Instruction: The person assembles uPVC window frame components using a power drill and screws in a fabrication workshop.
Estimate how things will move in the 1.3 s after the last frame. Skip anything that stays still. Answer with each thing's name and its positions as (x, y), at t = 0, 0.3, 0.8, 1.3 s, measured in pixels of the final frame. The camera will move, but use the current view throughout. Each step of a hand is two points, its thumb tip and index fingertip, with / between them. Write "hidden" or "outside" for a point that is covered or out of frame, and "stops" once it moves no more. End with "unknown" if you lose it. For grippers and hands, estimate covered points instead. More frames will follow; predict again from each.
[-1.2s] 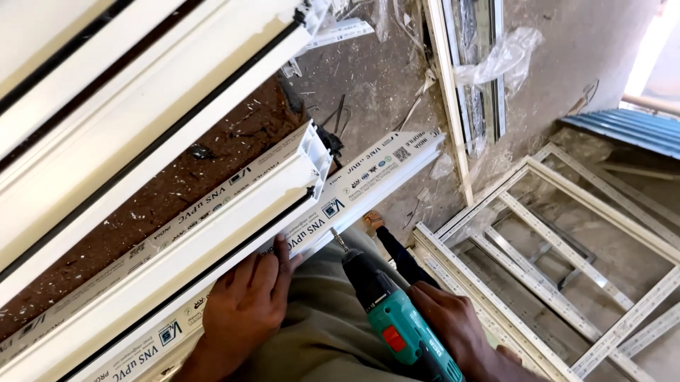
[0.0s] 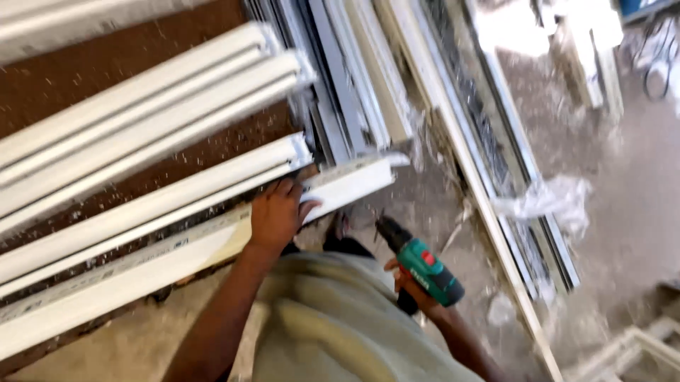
green cordless drill: (423, 265) (415, 269) (294, 281) (133, 314)
long white uPVC profile: (202, 249) (151, 293) (23, 298) (23, 298)
left hand: (316, 207)/(298, 193) (226, 264)/(214, 248) (140, 365)/(147, 352) outside
right hand: (402, 289)/(398, 277) (395, 285)/(390, 277) (271, 283)/(264, 275) (132, 338)/(126, 323)

